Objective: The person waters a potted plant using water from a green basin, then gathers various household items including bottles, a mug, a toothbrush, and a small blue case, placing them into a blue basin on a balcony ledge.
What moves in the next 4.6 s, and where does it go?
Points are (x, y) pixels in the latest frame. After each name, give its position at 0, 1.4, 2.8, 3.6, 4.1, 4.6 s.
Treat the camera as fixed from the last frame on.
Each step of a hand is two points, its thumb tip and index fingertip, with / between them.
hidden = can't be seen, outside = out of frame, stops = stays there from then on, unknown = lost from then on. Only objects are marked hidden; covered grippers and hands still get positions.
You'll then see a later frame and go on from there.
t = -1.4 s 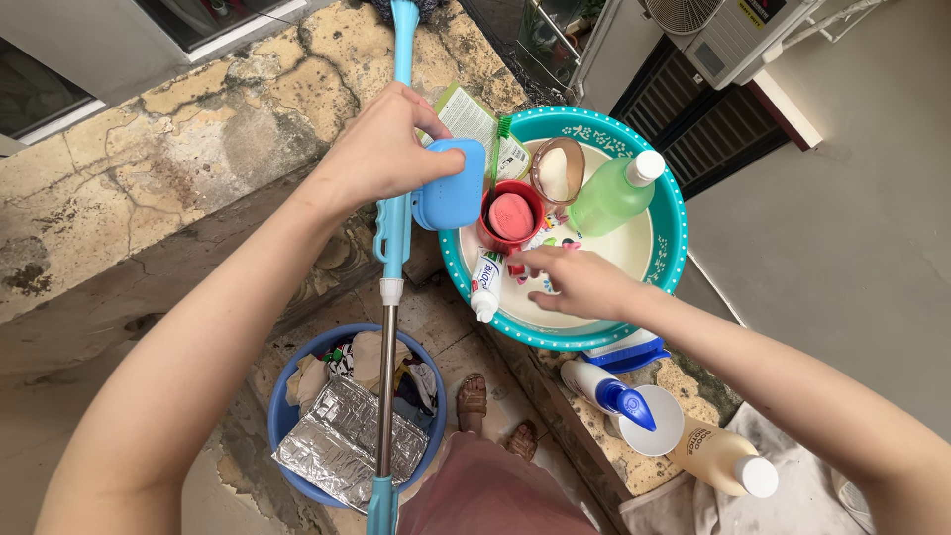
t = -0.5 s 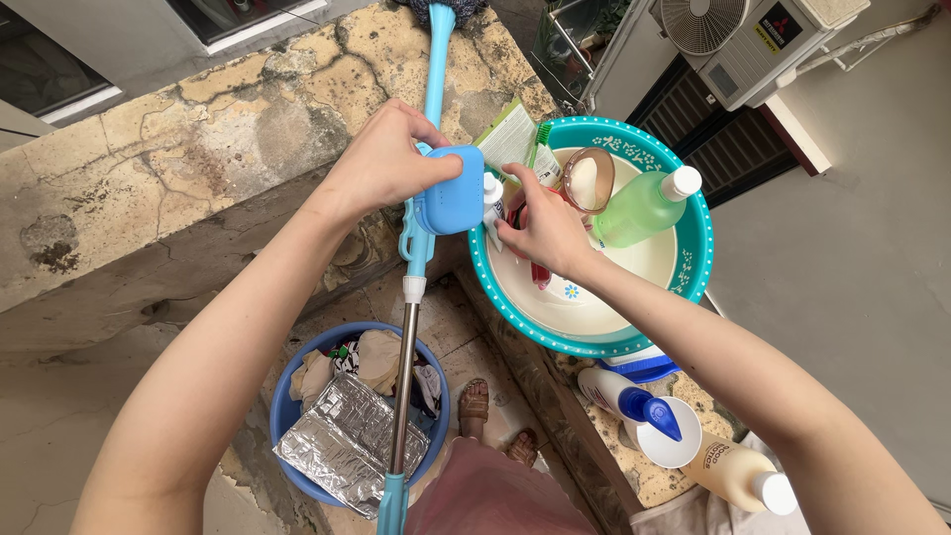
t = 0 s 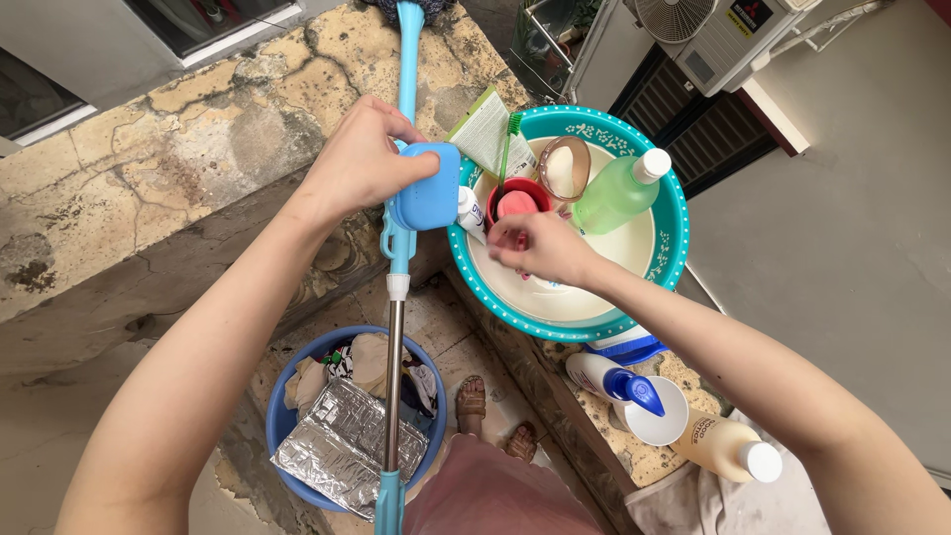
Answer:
small blue plastic case: (425, 186) (671, 236) (800, 412) (781, 318) (726, 282) (720, 279)
cream bottle with white cap: (721, 447) (721, 447) (749, 450) (810, 311) (661, 259) (651, 261)
red mug with pink soap: (519, 208) (557, 224) stops
left hand: (434, 162)/(416, 146) (668, 234)/(666, 202) (706, 428)/(746, 399) (777, 254)/(786, 212) (644, 233)/(656, 201) (630, 242)/(643, 219)
right hand: (495, 258)/(494, 247) (700, 251)/(679, 236) (825, 425)/(807, 429) (810, 331)/(784, 328) (752, 290)/(731, 291) (744, 286)/(725, 289)

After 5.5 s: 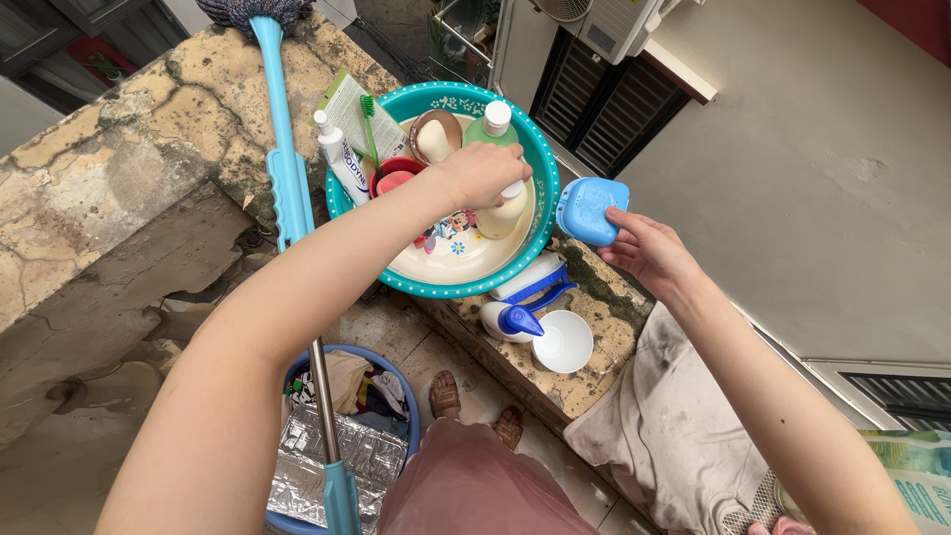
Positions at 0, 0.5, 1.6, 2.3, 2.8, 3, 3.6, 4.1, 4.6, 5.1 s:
white bottle with blue pump: (508, 321) (508, 321) (510, 316) (499, 258) (457, 187) (453, 186) (460, 191) (461, 190) (460, 193) (469, 184)
red mug with pink soap: (397, 181) (397, 181) (397, 181) (397, 181) (397, 181) (397, 181) (397, 181) (397, 181) (397, 181) (410, 199)
left hand: (495, 199)/(520, 181) (498, 202)/(524, 175) (504, 319)/(519, 304) (513, 234)/(522, 209) (471, 145)/(476, 121) (465, 153)/(470, 128) (464, 181)/(473, 152) (471, 173)/(477, 144) (448, 168)/(444, 152) (426, 250)/(422, 253)

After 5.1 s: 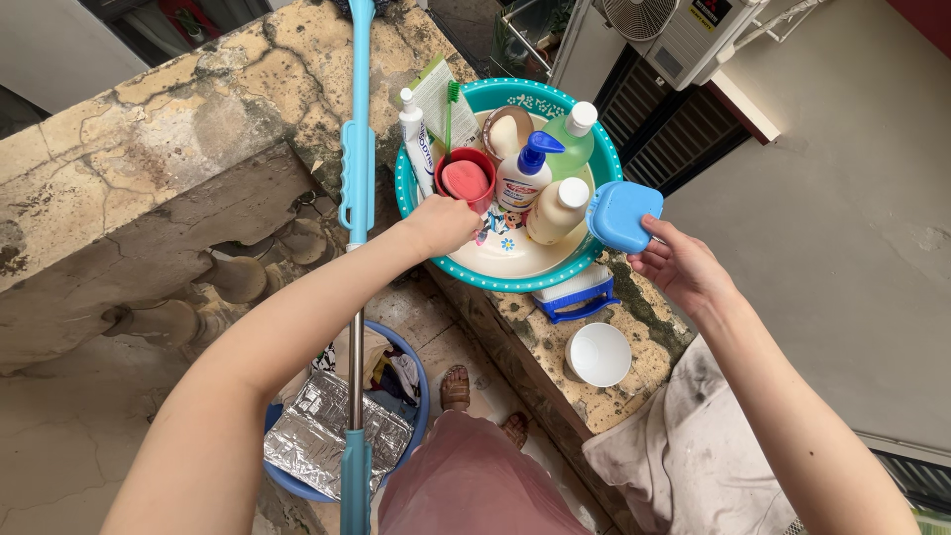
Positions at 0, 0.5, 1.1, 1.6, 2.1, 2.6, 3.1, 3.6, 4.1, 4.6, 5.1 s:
small blue plastic case: (626, 215) (624, 214) (606, 212) (567, 215) (566, 56) (579, 98) (568, 113) (564, 117) (553, 85) stops
left hand: (468, 232)/(463, 235) (434, 217)/(437, 219) (543, 207)/(547, 204) (545, 217)/(541, 209) (553, 62)/(551, 45) (561, 95)/(581, 80) (552, 113)/(575, 99) (545, 120)/(576, 97) (604, 111)/(627, 91) (721, 304)/(747, 301) (867, 526)/(915, 504)
right hand: (647, 218)/(638, 230) (646, 217)/(637, 229) (631, 221)/(619, 225) (594, 224)/(584, 221) (638, 196)/(626, 192) (647, 161)/(642, 157) (589, 108)/(588, 102) (594, 111)/(591, 105) (651, 138)/(645, 133) (803, 353)/(815, 340) outside

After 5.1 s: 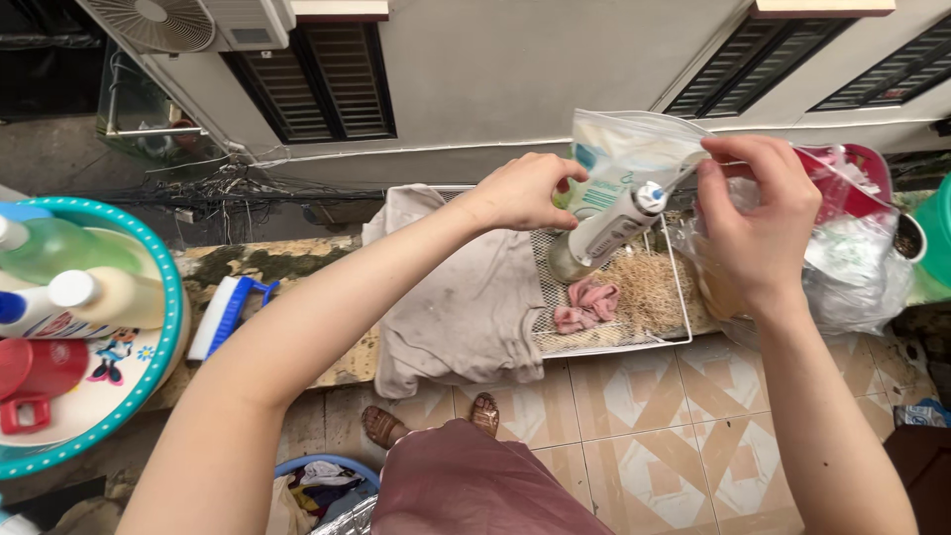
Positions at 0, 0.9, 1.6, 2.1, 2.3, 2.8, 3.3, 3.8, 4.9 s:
cream bottle with white cap: (110, 297) (110, 297) (110, 297) (110, 297) (110, 297) (110, 297) (110, 297) (110, 297) (53, 320)
white water flosser: (605, 233) (623, 224) (604, 203) (521, 166) (467, 159) (227, 214) outside outside outside
left hand: (571, 228)/(583, 176) (628, 251)/(621, 216) (607, 219)/(590, 192) (521, 168)/(502, 149) (465, 154)/(445, 139) (231, 200)/(225, 176) outside outside (58, 360)/(35, 327)
right hand: (706, 160)/(709, 147) (634, 236)/(629, 216) (696, 159)/(697, 140) (716, 118)/(777, 77) (582, 161)/(593, 101) (339, 273)/(298, 177) (133, 360)/(71, 270) (69, 425)/outside (152, 283)/(117, 260)

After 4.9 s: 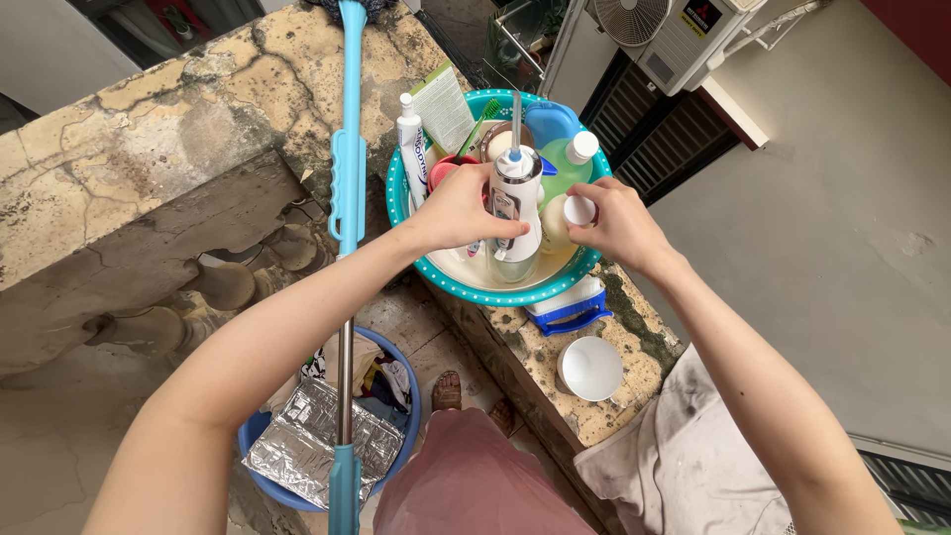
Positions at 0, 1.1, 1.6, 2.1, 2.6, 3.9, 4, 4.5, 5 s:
small blue plastic case: (553, 123) (553, 123) (553, 123) (559, 146) (650, 128) (620, 177) (614, 177) (600, 180) (622, 179)
cream bottle with white cap: (566, 220) (573, 222) (584, 213) stops
white water flosser: (514, 215) (528, 228) (544, 237) (545, 241) (542, 227) (542, 213) (539, 212) (534, 215) (541, 222)
left hand: (524, 232)/(526, 195) (543, 246)/(528, 207) (553, 266)/(533, 218) (554, 267)/(537, 215) (557, 251)/(533, 224) (550, 241)/(520, 190) (549, 244)/(520, 193) (544, 246)/(514, 196) (536, 254)/(522, 181)
right hand: (574, 231)/(570, 194) (581, 235)/(571, 197) (593, 136)/(601, 129) (573, 159)/(585, 138) (665, 135)/(684, 126) (625, 185)/(646, 182) (616, 184)/(637, 177) (594, 191)/(624, 159) (612, 210)/(638, 177)

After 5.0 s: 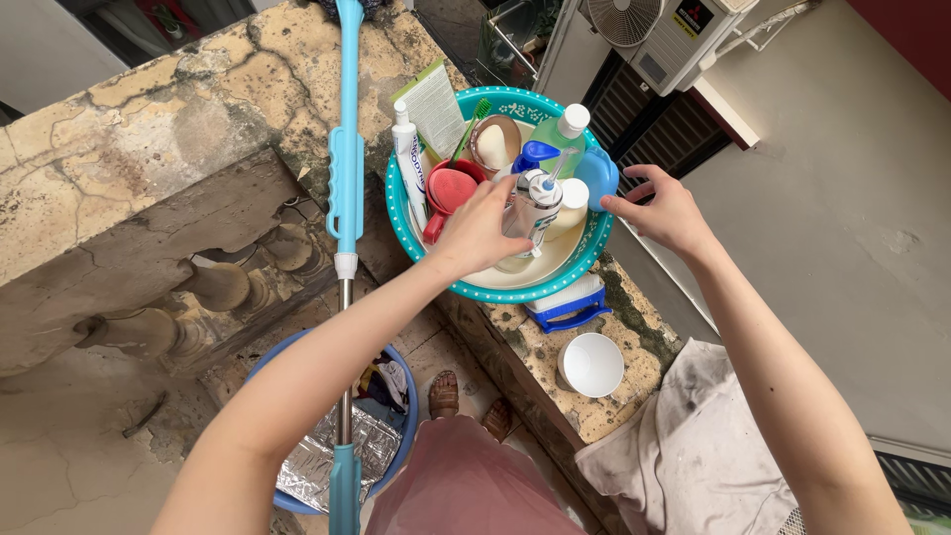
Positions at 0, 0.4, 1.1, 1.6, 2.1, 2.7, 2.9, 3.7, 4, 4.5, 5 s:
white water flosser: (532, 217) (533, 202) (533, 202) (533, 202) (533, 202) (533, 202) (544, 204) (580, 213) (593, 221) (582, 217) (572, 216)
zip bag of cotton pads: hidden (919, 531) (919, 531) (885, 520) outside (785, 396) (632, 319) (493, 210) (506, 245) (504, 265) (506, 273)
left hand: (527, 250)/(513, 175) (539, 147)/(560, 87) (890, 484)/(931, 437) (930, 500)/(936, 482) outside (808, 386)/(805, 350) (653, 306)/(641, 274) (460, 181)/(469, 179) (462, 217)/(482, 201) (469, 276)/(502, 242) (480, 268)/(523, 236)
right hand: (605, 204)/(631, 171) (643, 252)/(657, 227) outside outside outside (909, 391)/(904, 364) (836, 272)/(804, 222) (550, 226)/(570, 201) (563, 246)/(573, 203) (570, 236)/(574, 196) (557, 239)/(563, 205)

